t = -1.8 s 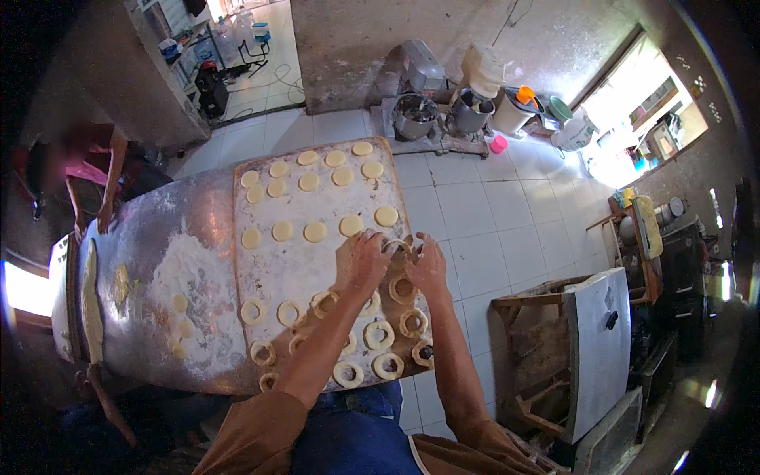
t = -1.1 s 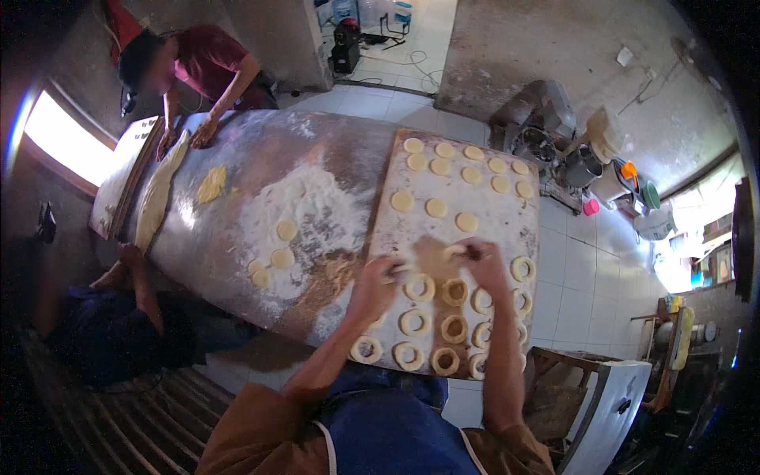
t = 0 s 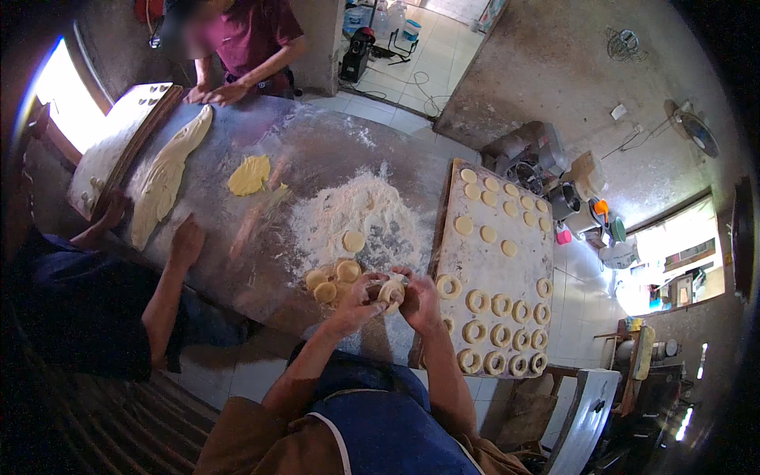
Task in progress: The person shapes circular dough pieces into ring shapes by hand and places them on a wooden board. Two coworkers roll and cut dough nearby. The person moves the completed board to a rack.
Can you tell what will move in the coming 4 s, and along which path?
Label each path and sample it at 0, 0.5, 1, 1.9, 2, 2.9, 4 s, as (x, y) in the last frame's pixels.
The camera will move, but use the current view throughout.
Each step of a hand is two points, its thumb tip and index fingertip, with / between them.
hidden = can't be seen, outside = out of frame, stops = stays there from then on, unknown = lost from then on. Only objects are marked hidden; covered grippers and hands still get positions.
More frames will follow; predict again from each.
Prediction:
round dough piece: (391, 292) (400, 285) (439, 288) (538, 288) (529, 280) stops
round dough piece: (508, 248) (508, 248) (508, 248) (508, 248) (508, 248) (499, 252) (348, 245)
round dough piece: (488, 234) (488, 234) (488, 234) (488, 234) (488, 234) (490, 258) hidden
left hand: (382, 300)/(386, 278) (382, 271)/(391, 272) (422, 267)/(425, 269) (522, 262)/(519, 271) (514, 262)/(507, 263) (488, 262)/(483, 250) (340, 250)/(338, 244)
right hand: (405, 275)/(397, 269) (418, 268)/(397, 282) (446, 280)/(432, 291) (536, 289)/(532, 290) (528, 286)/(529, 282) (495, 256)/(500, 249) (351, 254)/(357, 231)

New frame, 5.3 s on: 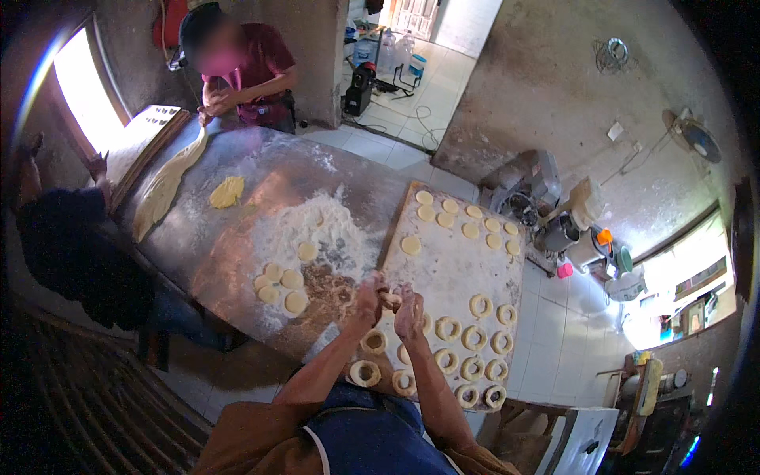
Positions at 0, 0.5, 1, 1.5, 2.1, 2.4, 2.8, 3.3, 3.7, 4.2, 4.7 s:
round dough piece: (296, 302) (296, 302) (296, 302) (296, 302) (321, 298) (312, 296) (319, 301) (343, 302) (366, 302) (401, 315) (430, 295)
round dough piece: (391, 298) (445, 316) (462, 298) stops
left hand: (368, 279)/(377, 281) (435, 297)/(434, 308) (450, 274)/(441, 279) (435, 295)/(435, 281) (315, 303)/(312, 290) (311, 299)/(313, 292) (311, 310)/(316, 290) (330, 292)/(336, 293) (354, 304)/(359, 300) (383, 297)/(391, 303) (411, 282)/(408, 272)
right hand: (405, 290)/(393, 301) (456, 308)/(444, 322) (466, 306)/(474, 296) (471, 322)/(478, 311) (332, 307)/(334, 296) (319, 304)/(327, 285) (338, 292)/(333, 294) (365, 287)/(347, 298) (372, 297)/(366, 314) (411, 306)/(399, 322) (433, 300)/(437, 295)

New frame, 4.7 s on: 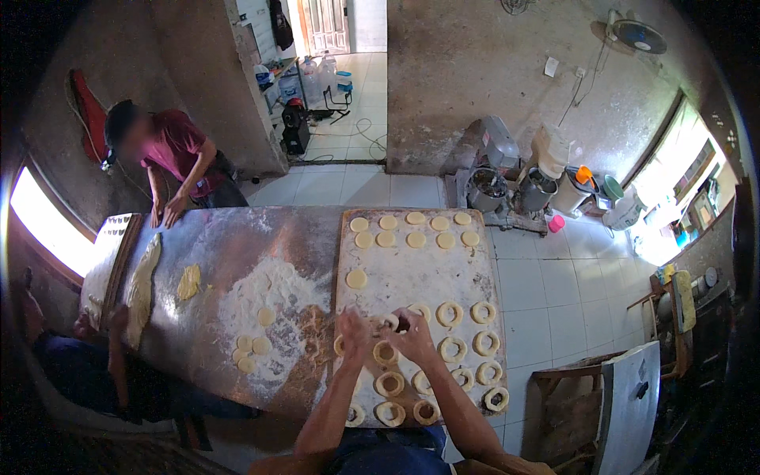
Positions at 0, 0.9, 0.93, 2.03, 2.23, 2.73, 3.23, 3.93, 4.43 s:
round dough piece: (265, 316) (266, 318) (268, 318) (279, 351) (301, 348) (340, 349) (360, 353) (344, 316) (344, 316)
left hand: (364, 314)/(359, 304) (282, 317)/(268, 306) (282, 321)/(268, 309) (268, 342)/(275, 337) (290, 340)/(302, 340) (324, 344)/(334, 339) (333, 341)/(346, 340) (335, 311)/(328, 300) (312, 348)/(308, 342)
right hand: (385, 328)/(390, 319) (352, 352)/(353, 338) (339, 351)/(341, 337) (305, 327)/(292, 342) (316, 332)/(316, 337) (342, 341)/(339, 346) (355, 350)/(359, 359) (374, 311)/(381, 291) (351, 284)/(358, 276)

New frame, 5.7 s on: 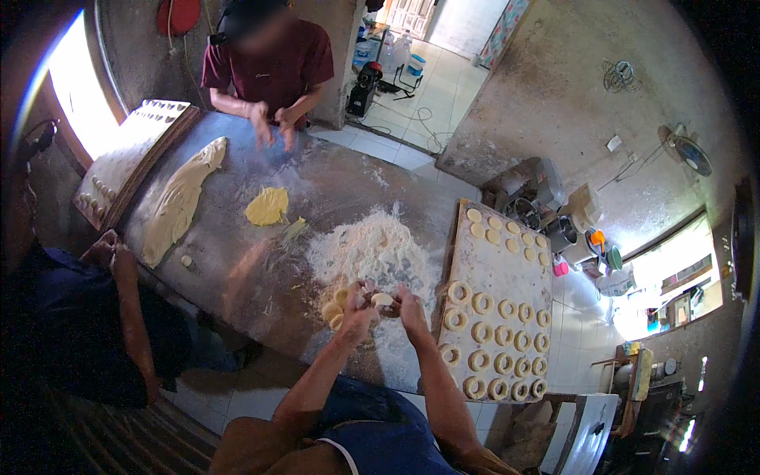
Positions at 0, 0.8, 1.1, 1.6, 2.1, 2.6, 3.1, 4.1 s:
round dough piece: (382, 300) (427, 311) (451, 306) (465, 262) stops
round dough piece: (361, 305) (361, 305) (361, 305) (361, 305) (361, 305) (366, 297) (372, 298) (403, 305)
left hand: (375, 306)/(372, 288) (405, 288)/(409, 298) (425, 286)/(432, 295) (439, 249)/(433, 254) (448, 264)/(439, 254) (357, 305)/(351, 288) (367, 301)/(364, 297) (390, 291)/(392, 299)
right hand: (401, 288)/(389, 295) (436, 290)/(417, 306) (448, 297)/(438, 307) (468, 272)/(470, 262) (456, 284)/(463, 265) (395, 308)/(397, 295) (375, 303)/(396, 278) (411, 290)/(396, 305)

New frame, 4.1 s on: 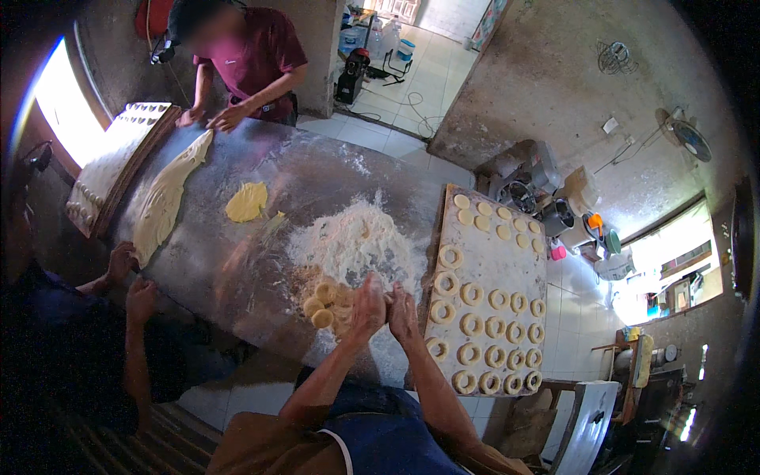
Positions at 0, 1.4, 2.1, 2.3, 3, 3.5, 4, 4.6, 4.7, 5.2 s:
round dough piece: (325, 291) (325, 291) (303, 289) (352, 290) (365, 303) (383, 297) (426, 302) (486, 295) (498, 293) (501, 271)
round dough piece: (387, 298) (477, 258) stops
left hand: (374, 283)/(377, 292) (451, 246)/(442, 242) (321, 294)/(311, 281) (345, 294)/(340, 282) (361, 304)/(359, 292) (365, 285)/(378, 283) (408, 281)/(415, 281) (474, 276)/(476, 286) (486, 274)/(486, 281) (458, 280)/(445, 264)
right hand: (396, 282)/(381, 298) (480, 268)/(488, 258) (410, 296)/(411, 285) (361, 300)/(362, 284) (380, 286)/(372, 284) (397, 289)/(385, 291) (440, 290)/(427, 302) (505, 289)/(490, 302) (516, 281)/(498, 296) (499, 289)/(504, 275)

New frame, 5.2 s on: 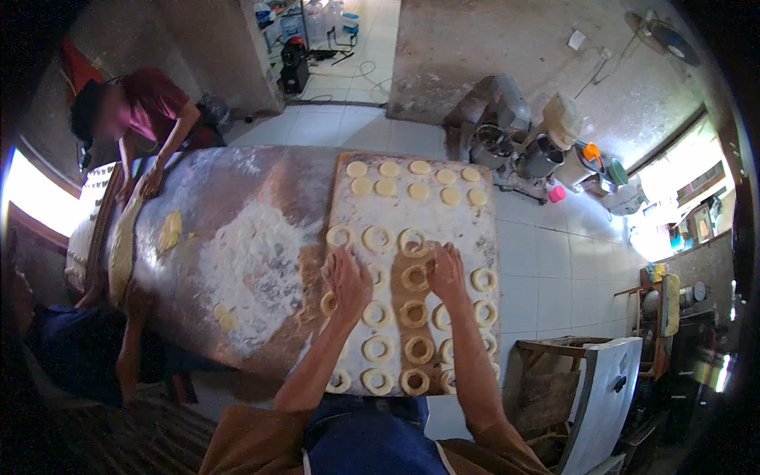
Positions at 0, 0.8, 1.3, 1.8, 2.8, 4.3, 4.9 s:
round dough piece: (227, 322) (242, 305) (231, 308) (247, 309) (328, 311) (457, 244) (430, 249)
left hand: (365, 262)/(347, 245) (238, 310)/(234, 299) (234, 308)/(236, 301) (241, 302)/(251, 295) (318, 291)/(325, 288) (439, 237)/(434, 224) (227, 315)/(215, 306)
right hand: (429, 264)/(433, 245) (252, 313)/(254, 301) (241, 314)/(245, 291) (268, 289)/(261, 303) (342, 294)/(347, 317) (456, 269)/(459, 249) (345, 288)/(342, 271)

